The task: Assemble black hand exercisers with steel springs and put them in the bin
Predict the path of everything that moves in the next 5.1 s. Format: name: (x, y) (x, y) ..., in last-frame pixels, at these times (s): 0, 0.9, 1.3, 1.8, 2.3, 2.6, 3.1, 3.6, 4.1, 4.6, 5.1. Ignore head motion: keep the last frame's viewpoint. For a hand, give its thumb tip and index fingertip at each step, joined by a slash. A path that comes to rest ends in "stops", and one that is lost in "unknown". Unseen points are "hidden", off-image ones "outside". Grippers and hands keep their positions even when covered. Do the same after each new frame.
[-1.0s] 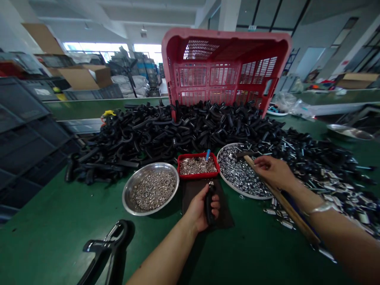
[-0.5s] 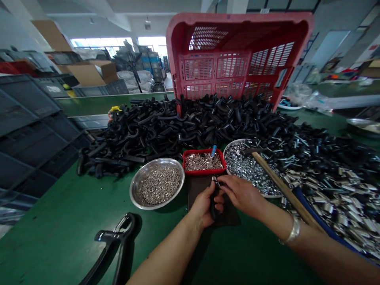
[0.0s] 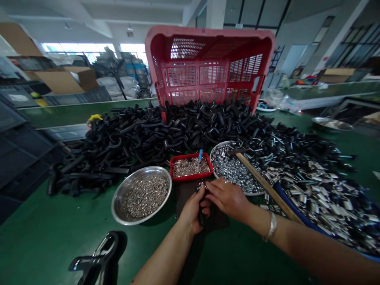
black plastic exerciser handle with slot: (201, 206) (200, 208) (200, 207) (196, 208) (191, 200) (193, 190) (198, 191) (196, 191) (199, 192) (202, 196) (193, 196)
steel coil spring: (202, 185) (197, 187) (196, 188) (202, 181) (198, 183) (193, 176) (193, 176) (193, 181) (197, 181) (211, 190) (209, 192)
adjusting screw with black knob: hidden hidden (285, 157) (208, 189) (196, 202) (204, 187) (207, 187) (203, 188) (207, 189) (207, 200) (204, 199)
left hand: (204, 185)/(207, 188) (202, 185)/(205, 189) (200, 183)/(205, 190) (197, 187)/(203, 193) (191, 203)/(197, 202) (199, 189)/(199, 190) (203, 187)/(202, 185) (202, 186)/(198, 190) (206, 189)/(202, 191) (215, 210)/(204, 192) (190, 169)/(188, 167)
right hand: (210, 193)/(205, 186) (234, 172)/(233, 169) (274, 159)/(277, 160) (211, 195)/(209, 189) (203, 219)/(195, 211) (207, 194)/(204, 187) (207, 181)/(209, 200) (205, 185)/(208, 194) (207, 190)/(210, 200) (212, 194)/(207, 190) (257, 181)/(258, 178)

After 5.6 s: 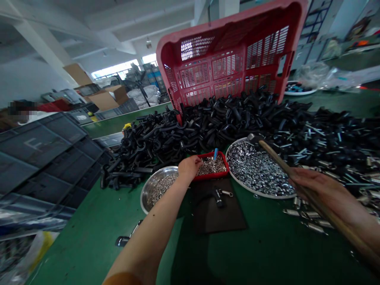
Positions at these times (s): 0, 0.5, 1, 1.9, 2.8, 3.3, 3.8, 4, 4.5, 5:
black plastic exerciser handle with slot: (208, 196) (208, 196) (208, 196) (208, 196) (211, 195) (211, 195) (214, 185) (225, 182) (224, 199) (224, 195)
steel coil spring: (226, 193) (226, 193) (226, 193) (226, 193) (226, 193) (226, 193) (225, 172) (227, 175) (232, 181) (230, 180)
wooden-handled hammer: (298, 180) (277, 205) (277, 208) (276, 208) (265, 215) (271, 207) (299, 189) stops
adjusting screw with black knob: (219, 199) (219, 199) (219, 199) (219, 199) (219, 199) (219, 199) (222, 189) (230, 189) (233, 198) hidden
black plastic exerciser handle with curved hook: hidden hidden hidden hidden hidden hidden hidden hidden (172, 155) (210, 181)
left hand: (202, 163)/(201, 161) (211, 185)/(216, 184) (212, 181)/(212, 175) (216, 183)/(216, 185) (223, 209)/(211, 191) (222, 208)/(210, 191) (231, 204)/(210, 182) (209, 184)/(201, 175) (171, 158)/(171, 152) (210, 178)/(220, 184)
right hand: (290, 176)/(287, 172) (271, 203)/(267, 192) (270, 206)/(264, 193) (271, 207)/(266, 194) (274, 230)/(258, 204) (273, 223)/(263, 196) unknown

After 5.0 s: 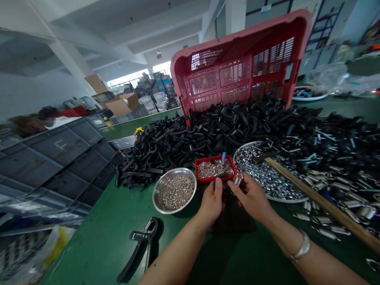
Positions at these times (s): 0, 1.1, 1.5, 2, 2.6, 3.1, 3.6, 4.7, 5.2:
black plastic exerciser handle with slot: (232, 195) (237, 206) (236, 215) (238, 216) (232, 204) (220, 204) (215, 207) stops
steel coil spring: (238, 180) (235, 190) (232, 195) (235, 199) (235, 198) (226, 193) stops
adjusting screw with black knob: hidden hidden hidden hidden (237, 208) (226, 208) stops
black plastic exerciser handle with curved hook: (219, 181) (220, 191) (218, 194) (221, 196) (224, 191) (218, 190) (209, 194) (213, 192) (215, 193)
left hand: (220, 178)/(228, 184) (222, 188)/(227, 194) (222, 191)/(228, 197) (221, 193)/(228, 203) (248, 219)/(219, 184) (233, 216)/(217, 184) (216, 172)/(214, 170) (214, 190)/(216, 189) (216, 190)/(219, 180)
right hand: (229, 183)/(231, 182) (230, 193)/(234, 198) (229, 199)/(232, 204) (227, 199)/(228, 202) (230, 186)/(227, 192) (227, 169)/(225, 168) (224, 164)/(223, 165) (228, 188)/(228, 188) (234, 192)/(228, 185)

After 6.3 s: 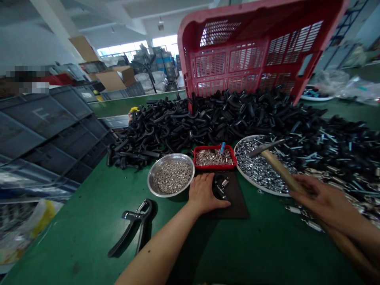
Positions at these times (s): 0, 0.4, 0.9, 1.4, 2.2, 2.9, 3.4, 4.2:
black plastic exerciser handle with slot: (217, 193) (218, 193) (217, 195) (222, 187) (223, 199) stops
wooden-handled hammer: (300, 190) (279, 211) (301, 189) (299, 180) stops
blue-handled awl: (222, 148) (222, 148) (222, 148) (222, 148) (222, 148) (218, 138) (240, 169) (238, 166)
left hand: (230, 204)/(214, 173) (230, 204)/(215, 174) (229, 206)/(214, 177) (226, 182)/(222, 183) (213, 178)/(210, 169) stops
right hand: (290, 189)/(286, 176) (274, 213)/(263, 191) (288, 187)/(284, 166) (247, 181)/(237, 171) (224, 159)/(225, 157) (216, 146)/(218, 148) (229, 174)/(231, 172) (226, 173)/(230, 172)

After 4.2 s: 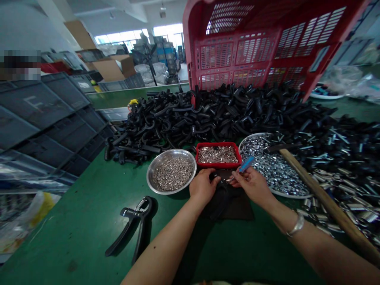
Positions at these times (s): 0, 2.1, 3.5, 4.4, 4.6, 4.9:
black plastic exerciser handle with curved hook: (218, 185) hidden (221, 189) (215, 197) (215, 197) (216, 191)
blue-handled awl: (245, 166) (212, 150) stops
left hand: (218, 177)/(214, 170) (174, 173)/(174, 173) (221, 183)/(221, 182) (225, 180)/(223, 184) (225, 181)/(223, 185) (216, 181)/(219, 178)

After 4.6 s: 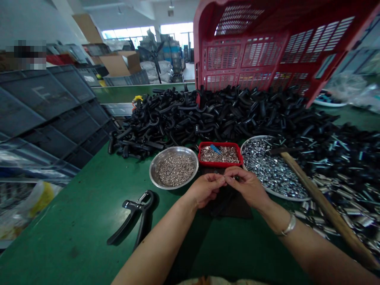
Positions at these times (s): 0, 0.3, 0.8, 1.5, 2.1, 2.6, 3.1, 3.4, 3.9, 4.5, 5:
black plastic exerciser handle with slot: (227, 200) (226, 199) (223, 196) (222, 198) (228, 197) (230, 197) (230, 195) (232, 194) (228, 194) (229, 193) (231, 198)
black plastic exerciser handle with curved hook: (218, 195) (218, 188) (216, 187) (216, 187) (223, 188) (226, 187) (225, 188) (224, 185) (223, 185) (224, 184) hidden
left hand: (228, 179)/(226, 183) (219, 179)/(221, 176) (217, 183)/(216, 182) (215, 183)/(215, 181) (225, 181)/(225, 180) (225, 181)/(226, 181) (225, 187)/(227, 184) (235, 200)/(226, 173) (231, 201)/(223, 171) (233, 201)/(224, 172) (231, 181)/(232, 180)
right hand: (226, 177)/(225, 179) (231, 183)/(230, 184) (230, 184)/(229, 185) (232, 182)/(229, 180) (236, 185)/(232, 185) (240, 189)/(233, 188) (241, 190)/(234, 188) (240, 189)/(235, 189) (236, 186)/(232, 189) (236, 184)/(234, 186) (237, 180)/(235, 183)

